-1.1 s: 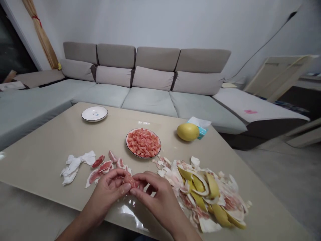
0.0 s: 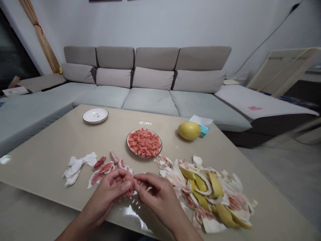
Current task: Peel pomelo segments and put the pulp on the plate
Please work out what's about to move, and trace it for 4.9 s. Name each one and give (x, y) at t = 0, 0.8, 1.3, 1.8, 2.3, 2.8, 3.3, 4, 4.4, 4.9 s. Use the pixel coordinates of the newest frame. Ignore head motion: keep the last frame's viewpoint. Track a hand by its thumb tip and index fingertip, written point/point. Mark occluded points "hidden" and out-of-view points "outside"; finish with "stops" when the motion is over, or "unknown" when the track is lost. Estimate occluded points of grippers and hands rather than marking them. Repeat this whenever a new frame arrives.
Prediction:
pink pomelo segment: (130, 185) (124, 172) (129, 183) (129, 180) (124, 174) (125, 178) (127, 183) stops
left hand: (133, 181)/(132, 180) (125, 174)/(125, 170) (133, 188)/(134, 176) (131, 180)/(130, 171) (125, 174)/(127, 169) (128, 182)/(123, 176) (129, 186)/(127, 181) (127, 186)/(127, 172) (132, 190)/(132, 176) (132, 186)/(130, 177)
right hand: (135, 185)/(131, 181) (146, 148)/(144, 143) (131, 188)/(130, 188) (133, 180)/(133, 183) (148, 146)/(146, 140) (135, 180)/(130, 180) (135, 184)/(133, 190) (130, 187)/(127, 181) (131, 190)/(130, 189) (130, 183)/(131, 184)

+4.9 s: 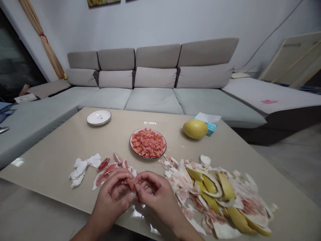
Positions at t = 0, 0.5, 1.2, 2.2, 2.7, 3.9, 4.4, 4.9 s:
pink pomelo segment: (131, 185) (133, 187) (135, 185) (163, 157) (159, 162) (125, 185) (126, 178) (127, 185)
left hand: (134, 188)/(133, 179) (132, 186)/(131, 179) (133, 183)/(135, 178) (143, 147)/(145, 145) (146, 139)/(148, 131) (124, 186)/(124, 184) (124, 179)/(125, 172) (127, 184)/(125, 180)
right hand: (132, 185)/(134, 186) (135, 193)/(131, 185) (131, 185)/(135, 186) (162, 158)/(163, 161) (160, 162)/(161, 166) (127, 181)/(128, 182) (135, 174)/(135, 171) (129, 185)/(130, 182)

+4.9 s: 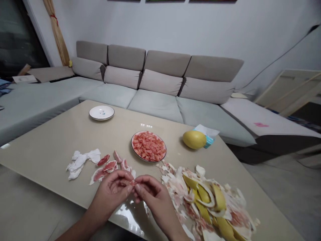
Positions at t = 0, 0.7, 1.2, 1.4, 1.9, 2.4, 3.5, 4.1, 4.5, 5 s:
pink pomelo segment: (132, 185) (129, 187) (134, 193) (130, 190) (125, 182) (124, 183) (143, 209) (148, 215) (149, 214) (149, 202)
left hand: (133, 184)/(130, 180) (135, 188)/(130, 183) (138, 188)/(135, 190) (137, 184)/(133, 190) (131, 179)/(130, 183) (129, 180)/(128, 180) (150, 216)/(146, 201) (153, 223)/(152, 210) (152, 221)/(151, 202) (151, 202)/(149, 190)
right hand: (135, 185)/(135, 183) (134, 189)/(134, 184) (136, 190)/(136, 190) (142, 184)/(142, 183) (146, 161)/(145, 160) (157, 158)/(152, 156) (156, 215)/(150, 215) (159, 214)/(154, 218) (162, 213)/(157, 218) (155, 210)/(153, 210)

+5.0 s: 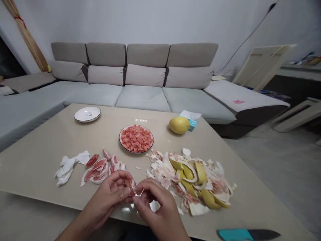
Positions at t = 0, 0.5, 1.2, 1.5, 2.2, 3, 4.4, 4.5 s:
left hand: (132, 188)/(131, 178) (133, 187)/(134, 182) (133, 191)/(134, 183) (133, 188)/(135, 176) (136, 191)/(132, 185) (130, 183)/(128, 174) (130, 187)/(130, 182) (128, 185)/(130, 181)
right hand: (136, 195)/(134, 195) (142, 193)/(138, 200) (141, 186)/(142, 194) (140, 187)/(136, 184) (139, 185)/(138, 192) (136, 190)/(136, 179) (139, 185)/(137, 194) (140, 184)/(138, 193)

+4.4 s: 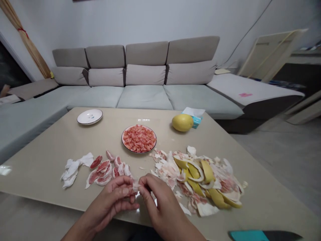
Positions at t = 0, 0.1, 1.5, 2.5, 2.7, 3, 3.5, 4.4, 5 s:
pink pomelo segment: (130, 192) (130, 192) (126, 183) (122, 180) (124, 183) (121, 196) (111, 205) (104, 205) (120, 189)
left hand: (133, 188)/(133, 183) (131, 186)/(133, 182) (127, 185)/(124, 177) (121, 182)/(125, 171) (121, 183)/(126, 172) (119, 195)/(124, 183) (119, 212)/(119, 195) (104, 194)/(115, 193) (122, 190)/(124, 186)
right hand: (142, 186)/(140, 195) (143, 186)/(142, 195) (134, 179)/(132, 185) (166, 173)/(156, 167) (170, 169)/(171, 174) (136, 196)/(128, 185) (123, 207)/(117, 218) (115, 209)/(100, 208) (119, 191)/(123, 190)

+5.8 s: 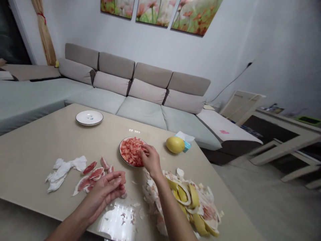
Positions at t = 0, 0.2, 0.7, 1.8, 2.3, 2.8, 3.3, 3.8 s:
pink pomelo segment: (122, 179) (122, 180) (124, 183) (127, 185) (123, 183) (122, 178) (124, 180) (129, 181)
left hand: (122, 178)/(124, 175) (122, 178)/(122, 176) (128, 183)/(127, 182) (129, 185)/(125, 182) (122, 180)/(121, 180) (120, 177)/(121, 173) (125, 176)/(125, 173) (124, 179)/(126, 177)
right hand: (139, 150)/(138, 148) (128, 169)/(125, 166) (127, 181)/(125, 181) (131, 179)/(126, 186) (126, 178)/(123, 185) (124, 173)/(126, 179) (124, 179)/(122, 177) (133, 177)/(132, 182)

